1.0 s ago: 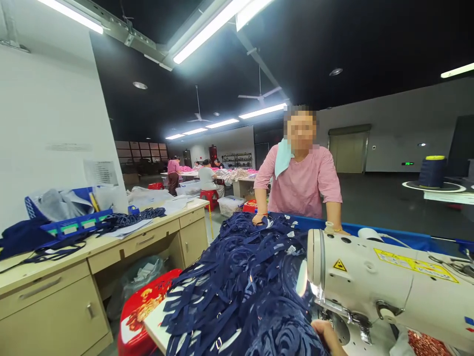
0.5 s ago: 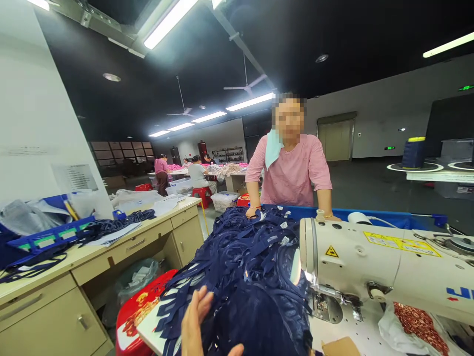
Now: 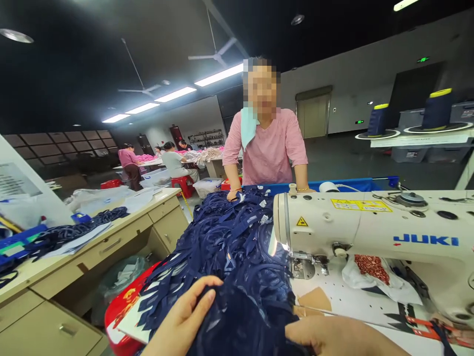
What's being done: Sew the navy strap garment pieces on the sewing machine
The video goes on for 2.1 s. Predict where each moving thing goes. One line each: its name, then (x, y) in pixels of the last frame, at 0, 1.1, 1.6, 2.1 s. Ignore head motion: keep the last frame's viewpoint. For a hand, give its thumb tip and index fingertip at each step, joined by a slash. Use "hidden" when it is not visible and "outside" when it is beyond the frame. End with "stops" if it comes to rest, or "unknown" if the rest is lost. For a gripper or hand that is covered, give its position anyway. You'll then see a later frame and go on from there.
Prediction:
navy strap garment piece: (248, 316) (281, 296) stops
left hand: (217, 293)/(223, 283) (258, 250)/(261, 230) (268, 241)/(273, 238) (274, 241)/(277, 236)
right hand: outside (292, 274)/(296, 279) unknown

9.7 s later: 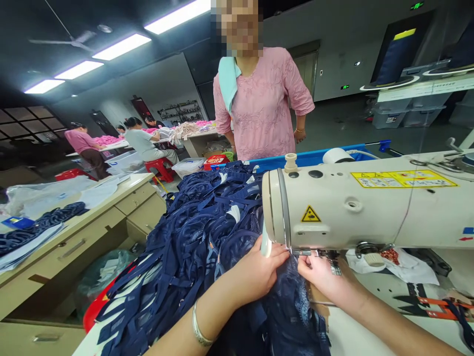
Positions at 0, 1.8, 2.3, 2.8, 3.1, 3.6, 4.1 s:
navy strap garment piece: (283, 292) (282, 288) (283, 283) (282, 281) (281, 278) stops
left hand: (275, 270)/(296, 257) (274, 270)/(295, 258) (279, 261)/(291, 249) (281, 252)/(290, 245) (280, 254)/(289, 246) (283, 258)/(292, 246) (279, 262)/(286, 251)

